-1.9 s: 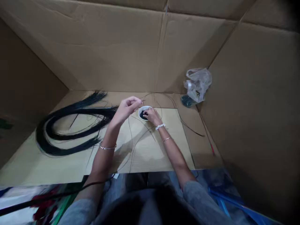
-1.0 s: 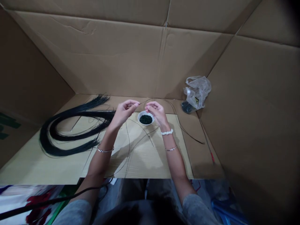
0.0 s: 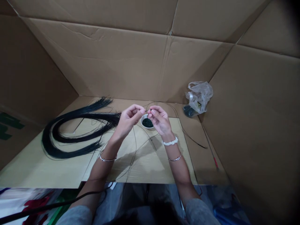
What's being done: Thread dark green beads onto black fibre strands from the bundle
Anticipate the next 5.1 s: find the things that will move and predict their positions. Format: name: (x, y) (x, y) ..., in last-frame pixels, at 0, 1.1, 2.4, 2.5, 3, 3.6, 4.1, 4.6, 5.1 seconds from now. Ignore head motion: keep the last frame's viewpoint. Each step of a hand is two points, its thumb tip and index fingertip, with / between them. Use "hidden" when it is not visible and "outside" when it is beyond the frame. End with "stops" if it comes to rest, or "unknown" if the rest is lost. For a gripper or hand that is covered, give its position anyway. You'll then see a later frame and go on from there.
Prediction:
left hand: (145, 111)/(143, 112) (147, 114)/(144, 117) stops
right hand: (151, 111)/(150, 108) (148, 114)/(149, 113) (148, 116)/(149, 114) (149, 116)/(149, 114) (149, 116)/(150, 113) (148, 116)/(149, 114) (148, 118)/(149, 115) (148, 118)/(148, 116) (147, 118)/(147, 115)

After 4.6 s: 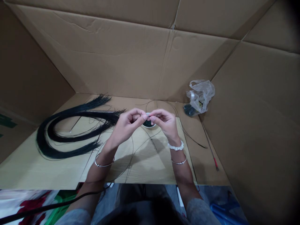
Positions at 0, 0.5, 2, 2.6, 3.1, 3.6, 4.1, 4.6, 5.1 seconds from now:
thin black fibre strand: (148, 116) (146, 116) (147, 111) (147, 111) (148, 112) (148, 113) (149, 112) (150, 112) (154, 111)
left hand: (149, 117)/(147, 119) (147, 116)/(146, 119) (148, 109)/(146, 118) (149, 109)/(144, 119) (147, 107)/(148, 114) (150, 113)/(146, 116) (149, 112)/(145, 115) (151, 112)/(148, 117) (150, 112)/(153, 118)
right hand: (148, 118)/(149, 116) (147, 118)/(147, 115) (149, 113)/(147, 111) (147, 113)/(146, 112) (151, 111)/(151, 109) (148, 113)/(148, 111) (153, 108)/(153, 110) (153, 108)/(153, 110) (161, 104)/(160, 107)

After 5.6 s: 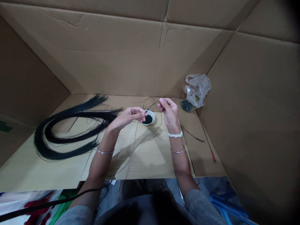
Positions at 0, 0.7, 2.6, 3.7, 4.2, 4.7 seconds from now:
left hand: (147, 115)/(147, 117) (143, 108)/(149, 121) (98, 107)/(93, 108) (150, 114)/(148, 114) (149, 113)/(148, 112) (147, 109)/(145, 112)
right hand: (160, 99)/(159, 102) (172, 97)/(171, 100) (163, 101)/(163, 105) (159, 100)/(160, 105) (153, 104)/(154, 108) (146, 107)/(147, 110)

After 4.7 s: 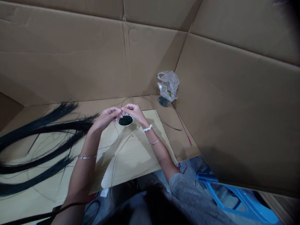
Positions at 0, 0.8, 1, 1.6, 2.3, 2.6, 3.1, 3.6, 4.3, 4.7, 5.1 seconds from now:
thin black fibre strand: (122, 111) (119, 110) (118, 107) (118, 108) (119, 109) (119, 108) (117, 110) (116, 111) (116, 114) stops
dark green bead: hidden hidden hidden hidden (125, 109) (123, 107) (120, 109) (119, 111) (118, 114) stops
left hand: (122, 111)/(122, 114) (119, 111)/(117, 112) (117, 110)/(116, 112) (117, 110)/(118, 111) (119, 111)/(121, 112) (118, 108)/(120, 110) (116, 110)/(116, 113) (115, 111)/(115, 116) (117, 113)/(114, 119) stops
right hand: (121, 109)/(124, 112) (125, 104)/(123, 108) (132, 110)/(131, 113) (126, 119)/(125, 120) (125, 108)/(126, 109) (123, 105)/(123, 105) (120, 108)/(120, 108) (119, 111)/(120, 109) (119, 114)/(119, 112) stops

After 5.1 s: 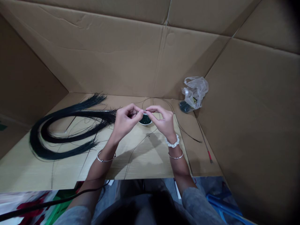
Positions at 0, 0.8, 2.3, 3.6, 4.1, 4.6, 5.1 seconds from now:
left hand: (144, 112)/(141, 115) (144, 112)/(142, 116) (146, 111)/(146, 111) (147, 111)/(145, 117) stops

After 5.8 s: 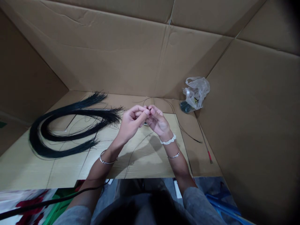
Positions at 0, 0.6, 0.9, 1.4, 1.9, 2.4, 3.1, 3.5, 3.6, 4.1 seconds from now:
left hand: (151, 111)/(148, 115) (149, 111)/(147, 115) (150, 110)/(148, 114) (150, 109)/(147, 114) (150, 109)/(147, 115) (150, 110)/(146, 115) (151, 109)/(146, 111) (151, 111)/(145, 110) (151, 110)/(145, 109) (152, 110)/(147, 111)

